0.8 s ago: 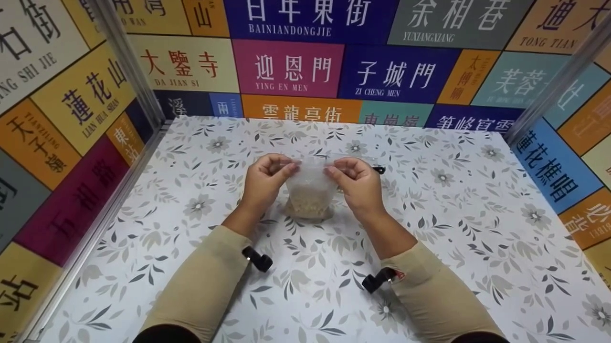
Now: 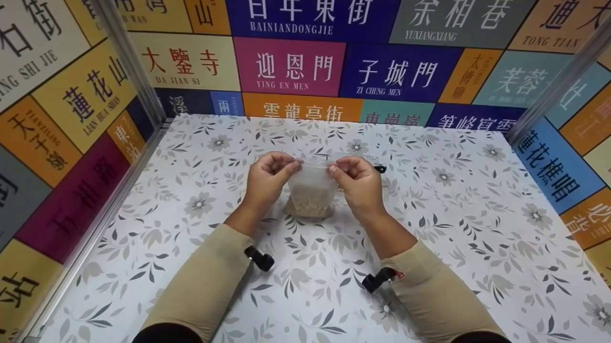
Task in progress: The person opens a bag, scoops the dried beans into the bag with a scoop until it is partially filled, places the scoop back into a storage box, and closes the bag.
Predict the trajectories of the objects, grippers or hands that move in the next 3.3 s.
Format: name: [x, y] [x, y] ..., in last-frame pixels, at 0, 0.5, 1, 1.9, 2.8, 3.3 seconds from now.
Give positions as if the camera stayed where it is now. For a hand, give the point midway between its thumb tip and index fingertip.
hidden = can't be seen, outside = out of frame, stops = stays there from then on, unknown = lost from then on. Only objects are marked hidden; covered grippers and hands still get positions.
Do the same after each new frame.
translucent zip bag of dried beans: [312, 191] [311, 194] [311, 194] [311, 195] [311, 186] [290, 179]
left hand: [302, 159] [312, 162] [313, 163] [317, 164] [293, 150] [272, 143]
right hand: [339, 162] [331, 164] [331, 165] [330, 166] [345, 154] [325, 147]

